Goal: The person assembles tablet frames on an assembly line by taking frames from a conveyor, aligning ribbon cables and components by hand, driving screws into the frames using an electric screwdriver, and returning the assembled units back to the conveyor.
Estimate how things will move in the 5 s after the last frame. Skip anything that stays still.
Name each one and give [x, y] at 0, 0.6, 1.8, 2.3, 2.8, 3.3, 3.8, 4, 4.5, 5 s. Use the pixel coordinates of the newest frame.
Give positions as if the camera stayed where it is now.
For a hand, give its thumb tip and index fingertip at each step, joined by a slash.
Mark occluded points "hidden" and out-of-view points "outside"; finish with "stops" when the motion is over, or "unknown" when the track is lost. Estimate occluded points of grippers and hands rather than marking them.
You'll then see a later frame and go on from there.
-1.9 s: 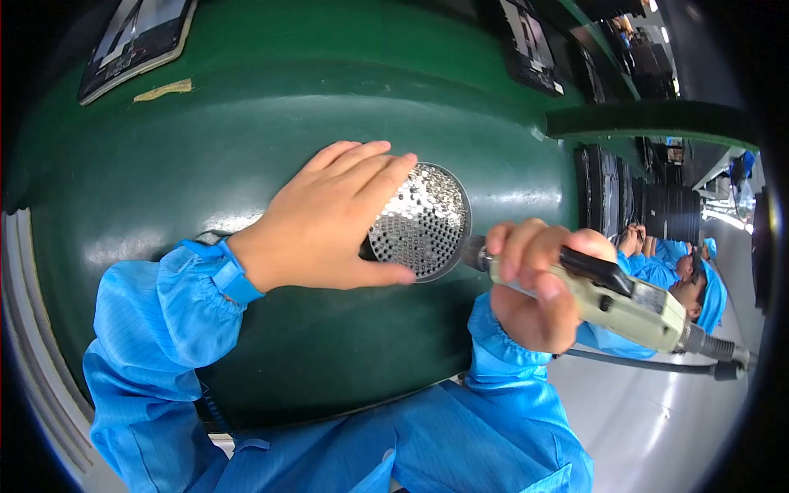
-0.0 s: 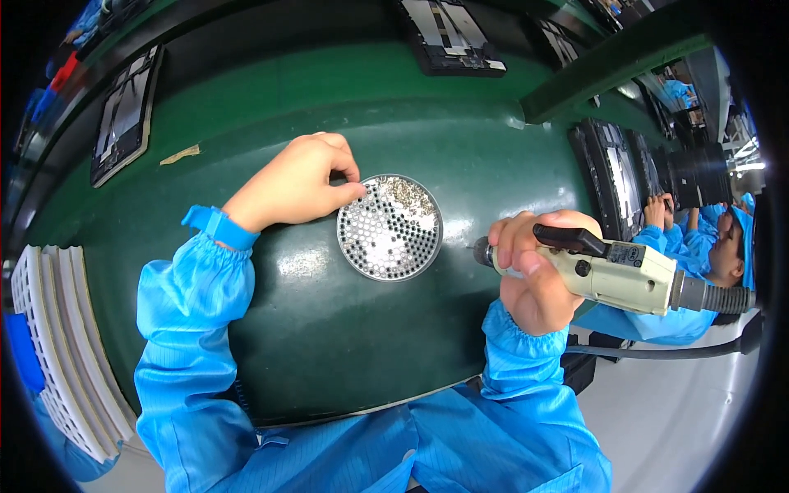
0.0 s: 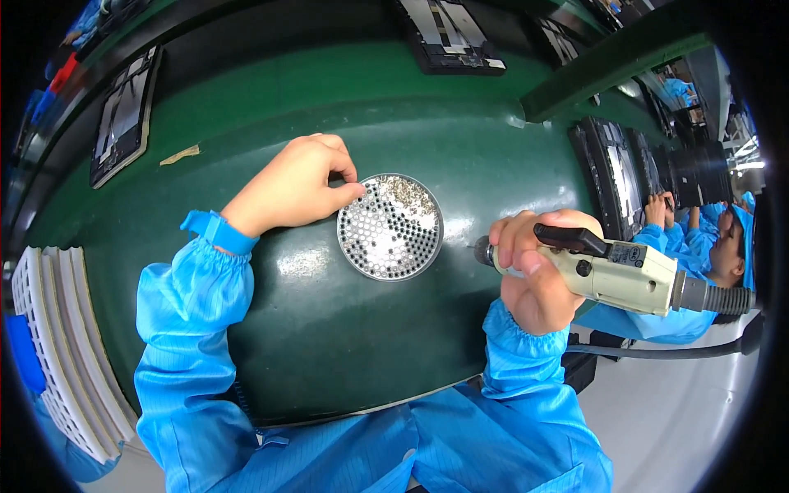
cream electric screwdriver: [604, 271] [595, 263] [572, 282] [557, 288] [553, 287] [550, 286] [559, 290] [574, 288] [599, 282] [594, 267]
black tablet frame with silver plate: [450, 33] [450, 33] [450, 33] [450, 33] [450, 33] [450, 33] [450, 33] [450, 33] [450, 33] [317, 21]
left hand: [361, 193]/[352, 184] [363, 201]/[353, 187] [419, 275]/[434, 245] [420, 279]/[424, 262] [417, 280]/[419, 265] [415, 281]/[417, 267] [412, 285]/[419, 262] [382, 276]/[414, 207] [396, 240]/[399, 147] [303, 83]/[327, 34]
right hand: [522, 258]/[556, 214] [517, 253]/[548, 208] [550, 296]/[580, 226] [531, 303]/[552, 229] [524, 303]/[547, 232] [520, 301]/[541, 228] [525, 306]/[554, 234] [529, 298]/[566, 234] [531, 269]/[568, 223] [526, 246]/[559, 212]

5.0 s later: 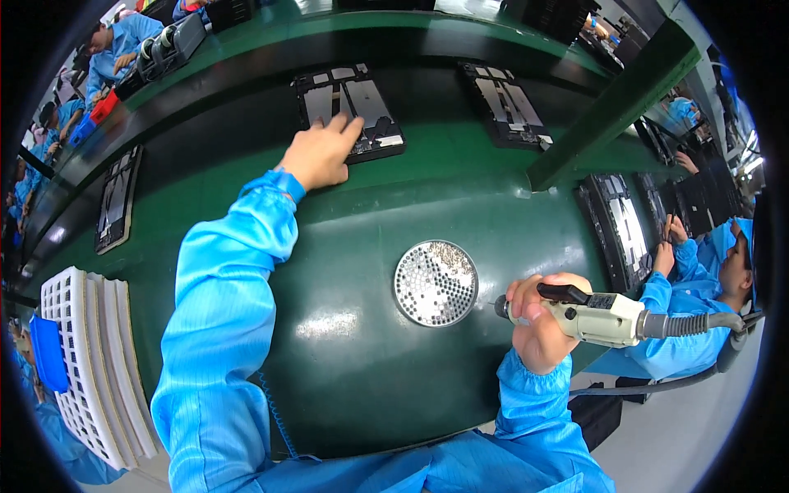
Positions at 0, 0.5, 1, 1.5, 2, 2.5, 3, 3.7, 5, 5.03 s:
cream electric screwdriver: [589, 317] [584, 327] [528, 369] [427, 402] [388, 386] [382, 383] [383, 373] [373, 383] [530, 258] [528, 257]
black tablet frame with silver plate: [348, 111] [296, 205] [280, 318] [271, 320] [277, 315] [276, 316] [282, 313] [278, 312] [313, 274] [312, 273]
left hand: [338, 166]/[357, 120] [263, 264]/[282, 219] [338, 399]/[316, 351] [358, 385]/[359, 370] [360, 395]/[359, 386] [351, 390]/[357, 379] [361, 386]/[366, 374] [357, 390]/[362, 377] [367, 365]/[382, 347] [364, 367]/[379, 349]
right hand: [529, 307]/[555, 274] [524, 318]/[550, 283] [489, 370]/[512, 314] [416, 414]/[412, 364] [383, 404]/[383, 360] [380, 399]/[375, 352] [381, 390]/[376, 343] [367, 394]/[371, 356] [493, 272]/[501, 211] [489, 266]/[500, 209]

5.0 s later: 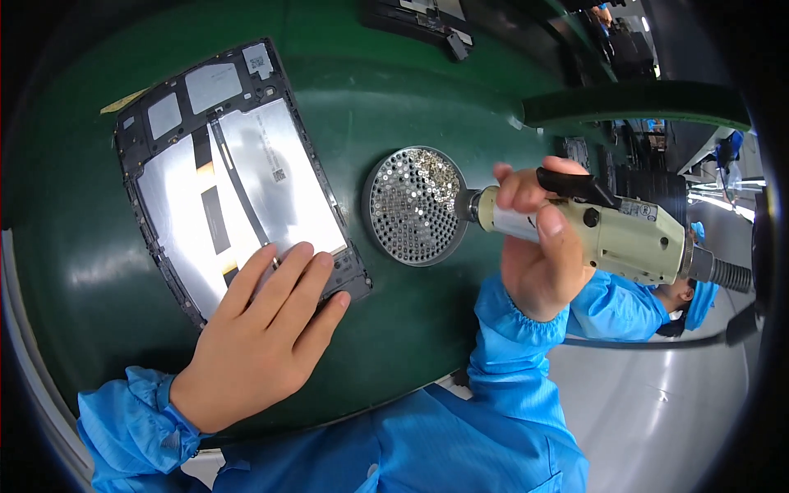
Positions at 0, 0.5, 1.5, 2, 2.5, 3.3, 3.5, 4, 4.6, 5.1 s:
cream electric screwdriver: [598, 232] [578, 204] [595, 265] [451, 427] [443, 420] [573, 349] [584, 321] [581, 314] [589, 297] [584, 287]
black tablet frame with silver plate: [237, 185] [233, 179] [233, 188] [228, 205] [234, 201] [223, 212] [233, 214] [246, 210] [213, 202] [83, 47]
left hand: [309, 323]/[333, 299] [306, 325]/[331, 306] [313, 331]/[324, 311] [320, 328]/[321, 312] [324, 327]/[325, 312] [321, 316]/[331, 297] [320, 319]/[325, 300] [315, 324]/[316, 311] [283, 316]/[251, 264] [78, 146]/[72, 89]
right hand: [546, 224]/[563, 146] [525, 193]/[536, 135] [580, 271]/[609, 187] [418, 442]/[435, 391] [399, 419]/[424, 365] [531, 357]/[557, 290] [542, 322]/[565, 263] [540, 318]/[562, 262] [539, 297]/[560, 249] [540, 283]/[558, 240]

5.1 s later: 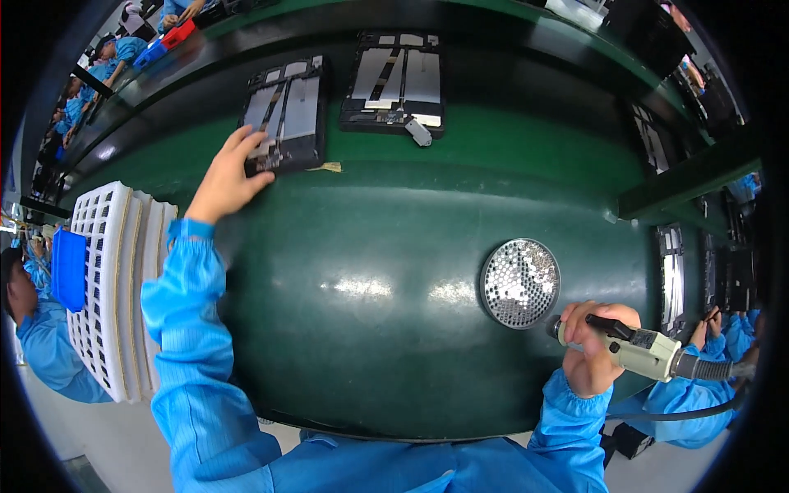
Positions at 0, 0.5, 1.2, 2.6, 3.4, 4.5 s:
cream electric screwdriver: [626, 346] [644, 314] [643, 316] [634, 319] [599, 289] [540, 385]
black tablet frame with silver plate: [284, 115] [273, 100] [273, 100] [273, 100] hidden hidden
black tablet frame with silver plate: [394, 84] [393, 82] [421, 202] [390, 253] [391, 253] [392, 261]
left hand: [265, 180]/[263, 136] [372, 131]/[384, 83] [325, 252]/[346, 203] [413, 366]/[423, 352] [428, 361]/[450, 348] [426, 361]/[445, 343]
right hand: [589, 340]/[607, 307] [608, 307]/[635, 266] [606, 307]/[625, 275] [613, 312]/[635, 258] [571, 286]/[591, 248] [517, 398]/[544, 356]

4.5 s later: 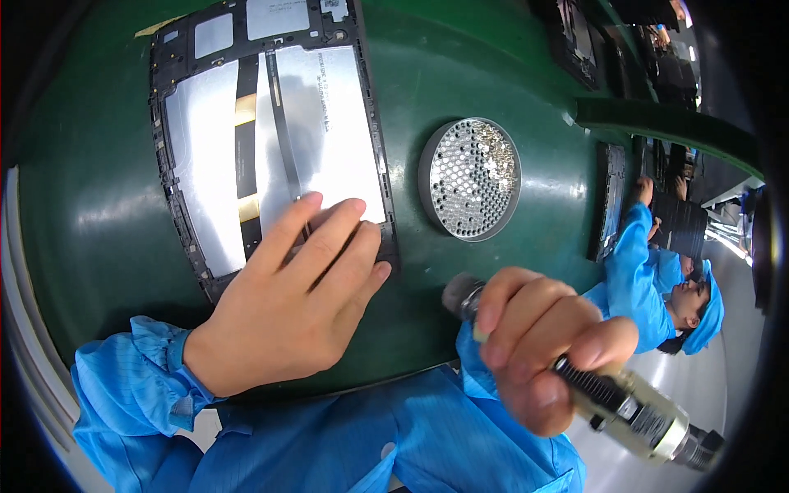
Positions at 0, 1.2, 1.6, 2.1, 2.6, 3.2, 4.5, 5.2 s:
cream electric screwdriver: [586, 385] [548, 365] [573, 350] [640, 221] [633, 212] [620, 205] [510, 424] [636, 322]
black tablet frame with silver plate: [271, 150] [265, 155] [271, 152] [278, 124] [274, 120] [285, 133] [261, 155] [276, 155]
left hand: [345, 299]/[369, 269] [366, 302]/[380, 274] [363, 300]/[379, 271] [355, 296]/[383, 273] [358, 297]/[387, 273] [350, 293]/[364, 275] [360, 291]/[359, 276] [347, 279]/[362, 271]
right hand: [540, 393]/[596, 343] [492, 372]/[535, 317] [510, 362]/[552, 306] [592, 191]/[617, 146] [575, 183]/[604, 139] [562, 173]/[589, 139] [435, 391]/[472, 356] [607, 311]/[650, 272]

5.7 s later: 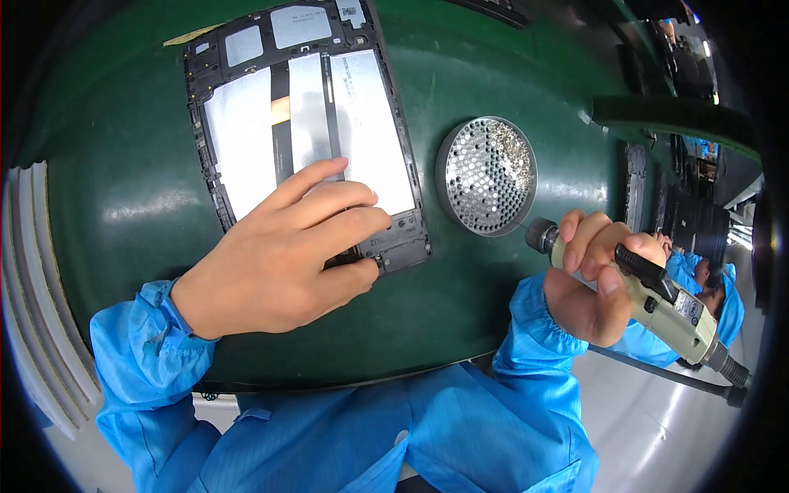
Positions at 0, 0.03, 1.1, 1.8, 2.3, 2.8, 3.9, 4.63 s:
cream electric screwdriver: [641, 296] [640, 297] [642, 288] [641, 266] [636, 248] [644, 248] [649, 267] [650, 300]
black tablet frame with silver plate: [304, 136] [304, 136] outside outside stops
black tablet frame with silver plate: [491, 9] [491, 9] [491, 9] outside outside [342, 188] [326, 169] [329, 164]
left hand: [350, 278]/[358, 274] [348, 279]/[357, 275] [232, 49]/[265, 11] outside outside [338, 299]/[318, 250] [394, 310]/[402, 296] [375, 313]/[400, 287]
right hand: [608, 287]/[645, 236] [607, 287]/[644, 236] [597, 261]/[631, 230] [603, 233]/[630, 213] [599, 222]/[623, 202] [614, 220]/[628, 192] [619, 245]/[634, 201] [623, 282]/[652, 234]

